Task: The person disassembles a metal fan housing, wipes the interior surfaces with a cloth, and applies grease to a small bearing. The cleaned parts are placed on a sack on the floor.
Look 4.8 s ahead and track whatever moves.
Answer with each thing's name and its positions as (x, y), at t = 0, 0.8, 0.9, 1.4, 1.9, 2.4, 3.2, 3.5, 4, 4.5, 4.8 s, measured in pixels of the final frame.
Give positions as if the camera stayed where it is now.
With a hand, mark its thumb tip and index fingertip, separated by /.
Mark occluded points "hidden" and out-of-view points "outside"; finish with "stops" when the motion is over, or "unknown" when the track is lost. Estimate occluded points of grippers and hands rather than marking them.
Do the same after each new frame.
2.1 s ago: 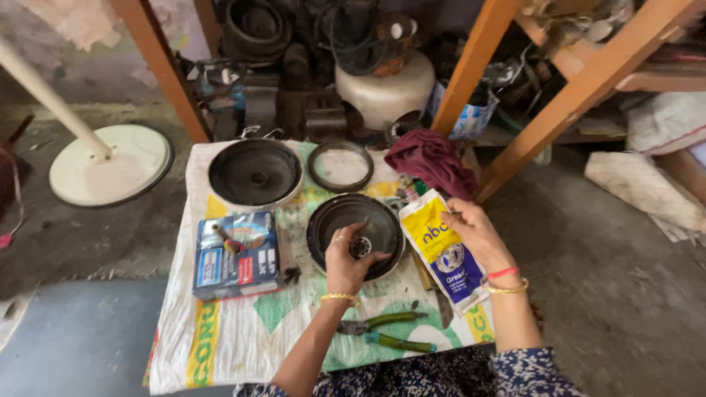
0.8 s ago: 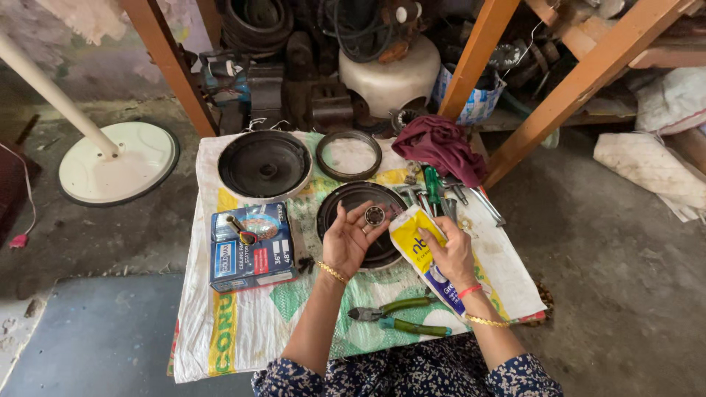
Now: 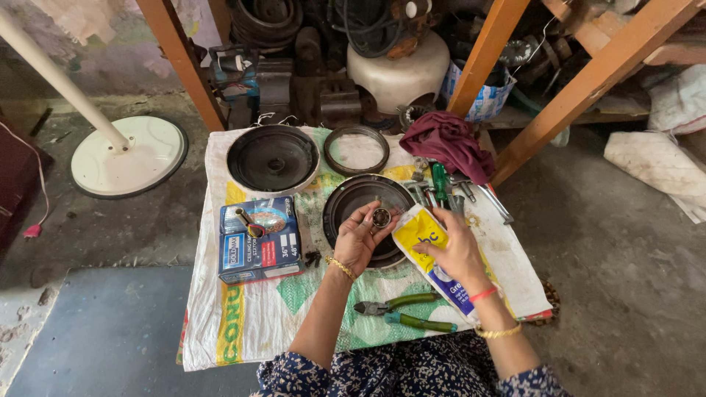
small metal ball bearing: (381, 218) (388, 219) (388, 218) (391, 220) (391, 212) (385, 211) (393, 222) (393, 221) (398, 228) (369, 201) (370, 209)
yellow and blue grease pouch: (438, 259) (457, 267) (457, 267) (457, 267) (457, 267) (457, 267) (457, 267) (457, 267) (457, 267) (436, 261) (447, 268)
left hand: (370, 214)/(379, 204) (378, 212)/(380, 221) (378, 212)/(382, 220) (378, 211)/(383, 220) (333, 201)/(396, 212) (331, 203)/(382, 209) (345, 211)/(367, 191) (347, 212)/(367, 194) (354, 215)/(372, 204) (355, 197)/(360, 188) (358, 201)/(372, 197)
right hand: (415, 245)/(434, 211) (386, 237)/(394, 219) (387, 237)/(394, 219) (390, 230)/(396, 203) (398, 245)/(389, 222) (402, 245)/(404, 237) (393, 214)/(388, 217) (395, 218)/(394, 219) (393, 210)/(393, 231) (399, 242)/(416, 202) (413, 236)/(421, 210)

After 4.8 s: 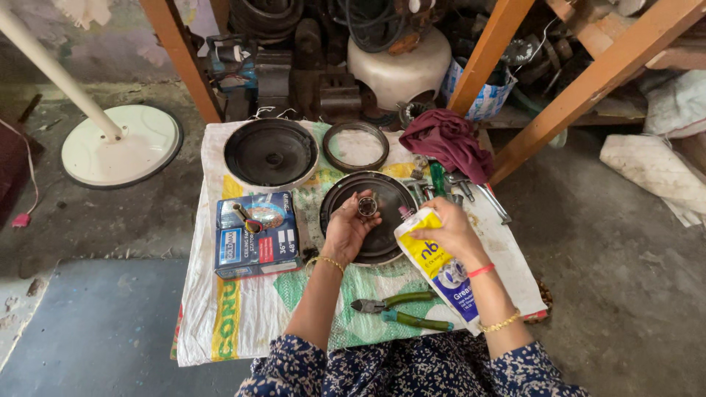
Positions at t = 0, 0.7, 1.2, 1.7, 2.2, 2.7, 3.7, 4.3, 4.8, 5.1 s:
yellow and blue grease pouch: (443, 268) (418, 259) (415, 264) (414, 263) (412, 257) (407, 254) (417, 261) (420, 264) (417, 271) (419, 272)
left hand: (355, 198)/(369, 194) (352, 196)/(374, 195) (359, 197)/(375, 194) (362, 199)/(375, 193) (372, 203)/(374, 196) (394, 231)/(393, 213) (395, 228)/(391, 224) stops
right hand: (410, 234)/(418, 209) (389, 224)/(398, 217) (386, 220)/(391, 217) (386, 219)/(394, 219) (399, 203)/(396, 199) (398, 237)/(397, 213) (404, 224)/(406, 224) (402, 229)/(402, 212) (400, 229)/(404, 222) (402, 230)/(404, 222)

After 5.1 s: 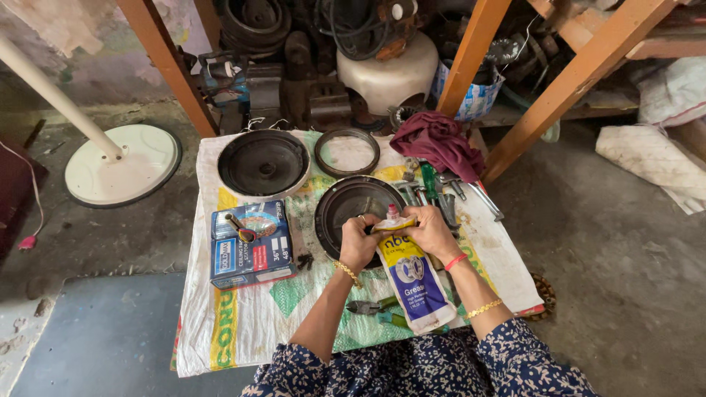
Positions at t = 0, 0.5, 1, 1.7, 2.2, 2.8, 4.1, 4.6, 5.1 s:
yellow and blue grease pouch: (411, 271) (413, 272) (407, 276) (408, 277) (409, 274) (410, 275) (412, 275) (482, 248) (485, 249)
left hand: (388, 232)/(385, 227) (387, 233)/(384, 228) (388, 233)/(384, 226) (388, 235)/(382, 227) (388, 231)/(381, 224) (388, 229)/(385, 223) (388, 228)/(389, 226) (461, 201)/(461, 203) (360, 209)/(380, 203)
right hand: (396, 232)/(397, 224) (395, 232)/(396, 226) (399, 231)/(395, 223) (400, 230)/(390, 220) (400, 228)/(392, 220) (396, 227)/(399, 206) (433, 221)/(431, 203) (546, 221)/(551, 213) (419, 233)/(422, 211)

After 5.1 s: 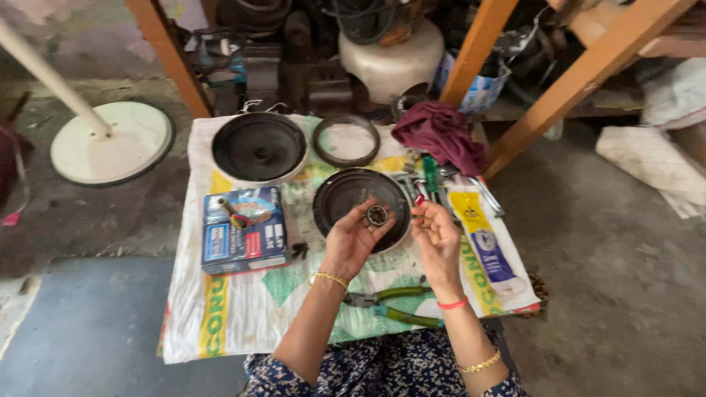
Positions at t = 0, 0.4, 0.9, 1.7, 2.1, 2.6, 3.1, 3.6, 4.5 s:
left hand: (355, 202)/(375, 197) (366, 208)/(379, 199) (359, 209)/(372, 205) (362, 205)/(372, 213) (361, 203)/(374, 213) (363, 208)/(376, 215) (372, 212)/(380, 219) (367, 207)/(382, 214) (372, 213)/(380, 212)
right hand: (415, 228)/(419, 206) (395, 229)/(397, 205) (386, 247)/(380, 208) (396, 242)/(380, 207) (393, 244)/(371, 214) (399, 242)/(397, 212) (400, 242)/(390, 217) (405, 242)/(402, 217) (370, 239)/(390, 213)

